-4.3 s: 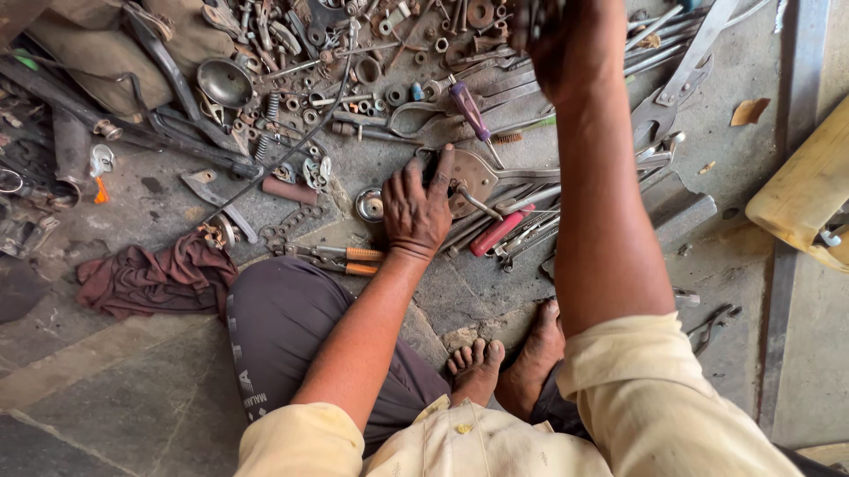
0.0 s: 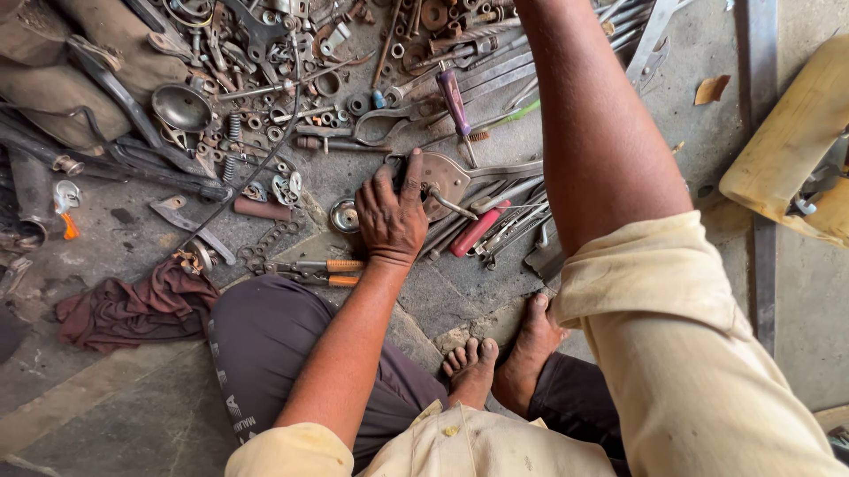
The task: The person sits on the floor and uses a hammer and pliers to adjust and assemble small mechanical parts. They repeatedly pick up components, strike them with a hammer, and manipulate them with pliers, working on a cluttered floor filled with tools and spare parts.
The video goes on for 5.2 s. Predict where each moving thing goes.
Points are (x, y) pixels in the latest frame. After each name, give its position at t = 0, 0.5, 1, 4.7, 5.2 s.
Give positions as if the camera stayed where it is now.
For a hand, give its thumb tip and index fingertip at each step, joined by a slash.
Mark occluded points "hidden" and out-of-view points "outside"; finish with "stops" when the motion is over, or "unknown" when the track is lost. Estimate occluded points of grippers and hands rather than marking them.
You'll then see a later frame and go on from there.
small steel bolt: hidden hidden (500, 62) (375, 119) (446, 152)
left hand: (413, 187)/(413, 148) (411, 187)/(413, 149) (406, 178)/(407, 141) (378, 128)/(375, 126) (436, 156)/(436, 161)

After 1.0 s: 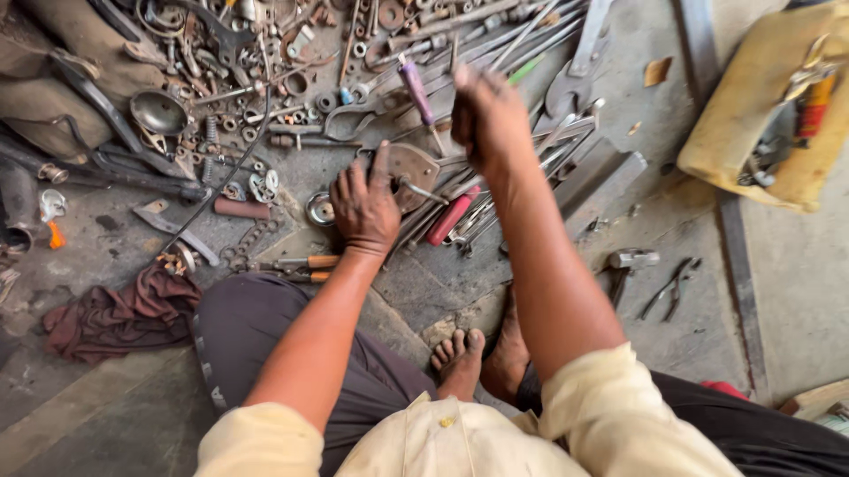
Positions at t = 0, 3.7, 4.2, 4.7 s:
small steel bolt: (455, 56) (343, 116) (412, 143) (452, 169)
left hand: (380, 175)/(377, 138) (346, 124)/(344, 123) (402, 147)/(404, 152) (438, 170)/(438, 171)
right hand: (456, 67)/(462, 83) (410, 32)/(410, 19) (425, 146)/(423, 132) (458, 179)/(460, 163)

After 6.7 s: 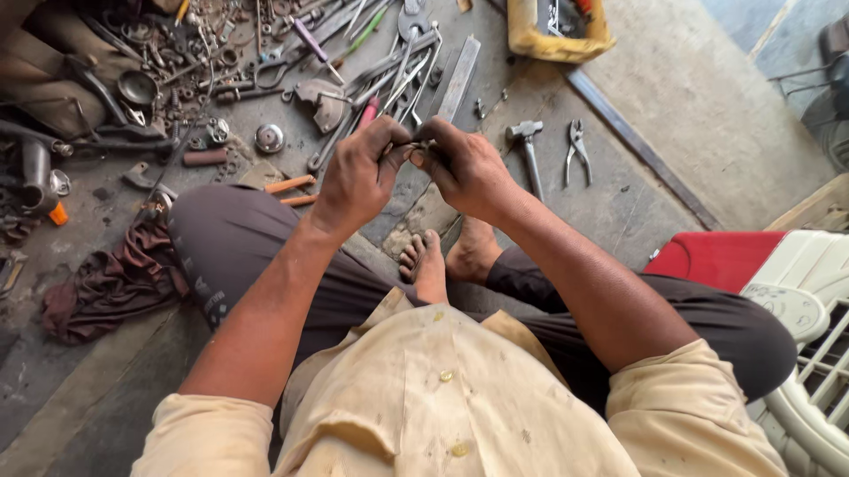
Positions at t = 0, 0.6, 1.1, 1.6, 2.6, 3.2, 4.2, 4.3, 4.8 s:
long grey metal bar: (458, 81) (458, 81) (458, 81) (458, 81) (458, 81) (458, 81) (458, 81) (459, 80) (453, 60)
small steel bolt: (415, 146) (392, 183) hidden hidden hidden hidden hidden hidden hidden
left hand: (406, 145)/(401, 140) (385, 194)/(390, 187) (355, 179)/(348, 158) (231, 135)/(182, 106) (246, 139)/(225, 128) (328, 83)/(320, 48) (447, 145)/(428, 118) (461, 148)/(435, 127) (447, 111)/(423, 94)
right hand: (421, 150)/(427, 146) (395, 190)/(407, 183) (361, 159)/(358, 155) (427, 32)/(430, 34) (459, 77)/(466, 85) (394, 90)/(395, 92) (465, 120)/(466, 135) (479, 122)/(482, 132) (460, 133)/(468, 129)

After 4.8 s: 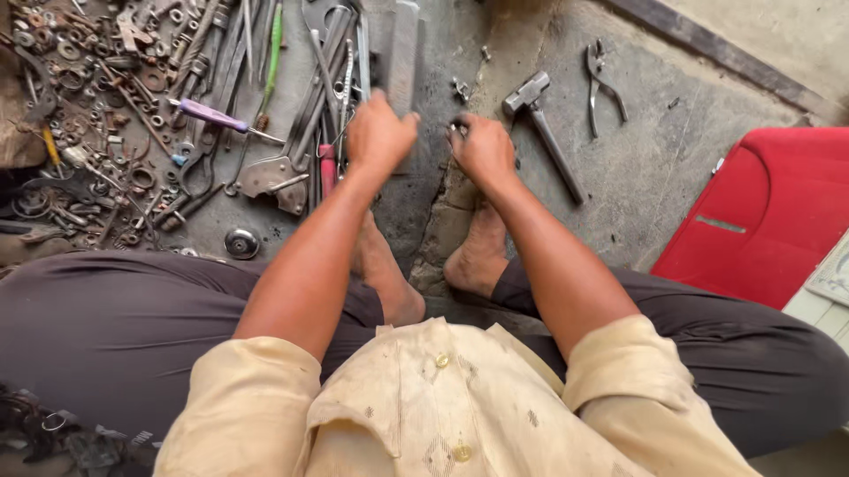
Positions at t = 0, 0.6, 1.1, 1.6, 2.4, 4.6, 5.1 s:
long grey metal bar: (402, 58) (371, 78) stops
handful of small screws and nuts: (458, 129) (463, 135) (451, 145) (448, 147) hidden hidden hidden
left hand: (418, 107)/(380, 93) (369, 139)/(369, 141) (396, 197)/(395, 186) (396, 204)/(393, 172) (354, 124)/(346, 113) (147, 116)/(129, 115) (141, 113)/(123, 113)
right hand: (443, 125)/(450, 112) (448, 109)/(450, 115) (454, 131)/(438, 116) (468, 135)/(461, 122) (345, 112)/(347, 106) unknown

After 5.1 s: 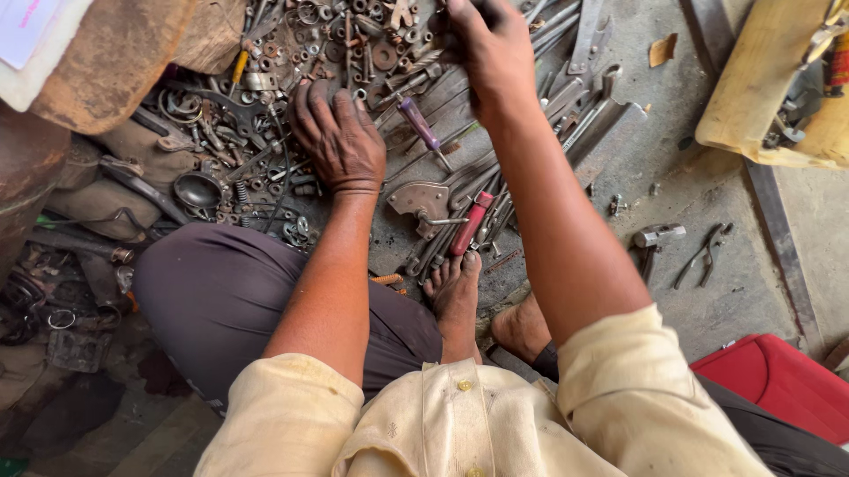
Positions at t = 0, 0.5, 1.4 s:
small metal nut: hidden (548, 121) (598, 257)
left hand: (357, 81)/(340, 70) (359, 62)/(351, 54) (594, 258)/(594, 252)
right hand: outside (556, 141)/(562, 89) (600, 261)/(610, 247)

